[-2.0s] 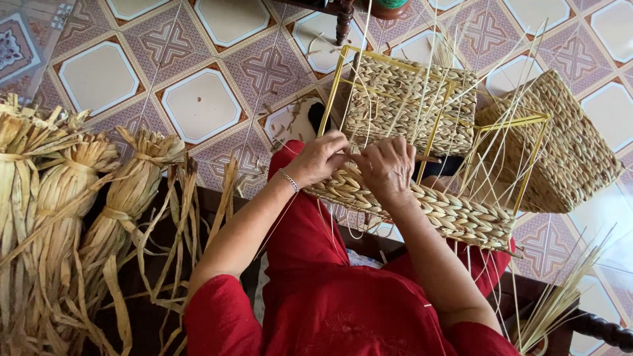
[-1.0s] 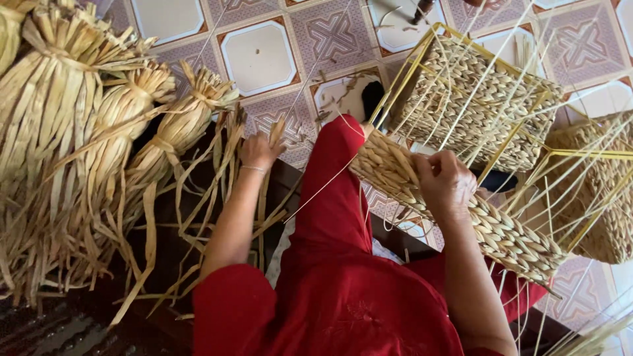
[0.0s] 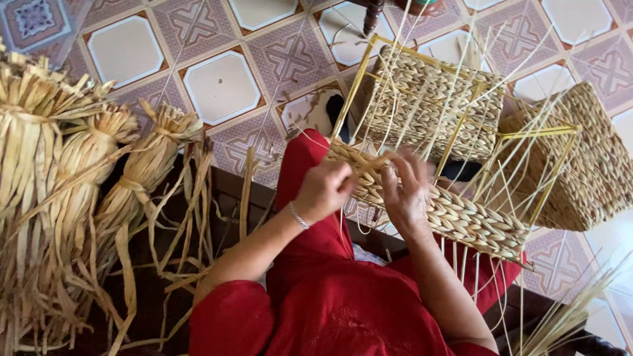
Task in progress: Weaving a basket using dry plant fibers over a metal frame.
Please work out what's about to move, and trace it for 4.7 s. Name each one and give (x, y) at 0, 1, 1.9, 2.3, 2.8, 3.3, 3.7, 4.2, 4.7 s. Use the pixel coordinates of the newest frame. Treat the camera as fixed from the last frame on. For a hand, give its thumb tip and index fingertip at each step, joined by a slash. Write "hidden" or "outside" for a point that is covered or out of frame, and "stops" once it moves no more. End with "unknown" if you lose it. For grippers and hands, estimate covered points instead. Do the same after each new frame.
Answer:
partly woven basket on yellow metal frame: (443, 178) (446, 181) (443, 182) (444, 181) (436, 181) (438, 178) (438, 179) (435, 180) (430, 181)
long dried plant fiber strand: (358, 171) (459, 205) (471, 218) (414, 192) (436, 213) (432, 206) (450, 209) (503, 157) (463, 172)
left hand: (356, 175)/(346, 177) (357, 154)/(360, 149) (366, 149)/(368, 150) (369, 171)/(367, 164) (385, 174)/(370, 164) (373, 163)/(371, 154) (372, 146)/(387, 136) (377, 170)/(386, 165) (398, 170)/(382, 170)
right hand: (381, 170)/(390, 158) (377, 155)/(383, 159) (392, 173)/(392, 174) (400, 141)/(402, 147) (405, 161)/(410, 165) (393, 169)/(410, 174) (391, 184)/(406, 176) (417, 158)/(419, 160) (443, 169)/(455, 183)

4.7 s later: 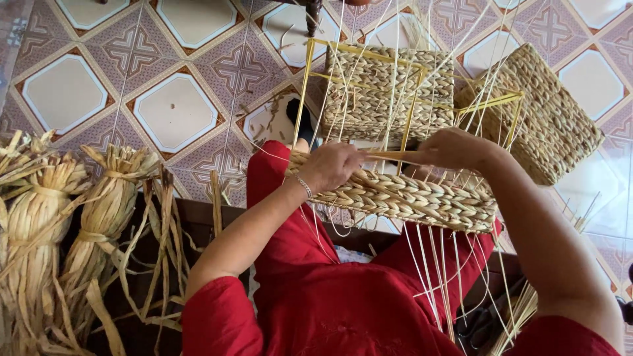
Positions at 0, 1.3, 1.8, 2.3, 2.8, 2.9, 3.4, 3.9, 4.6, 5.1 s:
long dried plant fiber strand: (420, 158) (434, 170) (443, 179) (430, 211) (406, 203) (407, 206) (409, 201) (414, 204) (462, 158) (463, 170)
left hand: (365, 163)/(350, 165) (353, 153)/(347, 151) (347, 165)/(345, 156) (353, 144)/(358, 145) (354, 186)/(364, 169) (360, 192)/(359, 174) (359, 168)/(358, 164) (365, 141)/(361, 131) (363, 176)/(370, 168) (368, 145)/(368, 154)
right hand: (407, 155)/(422, 165) (461, 174)/(464, 162) (359, 159)/(381, 166) (365, 199)/(376, 183) (383, 150)/(384, 153) (393, 156)/(391, 152) (370, 164)/(386, 168) (388, 175)/(394, 179) (408, 142)/(410, 144) (415, 175)/(418, 169)

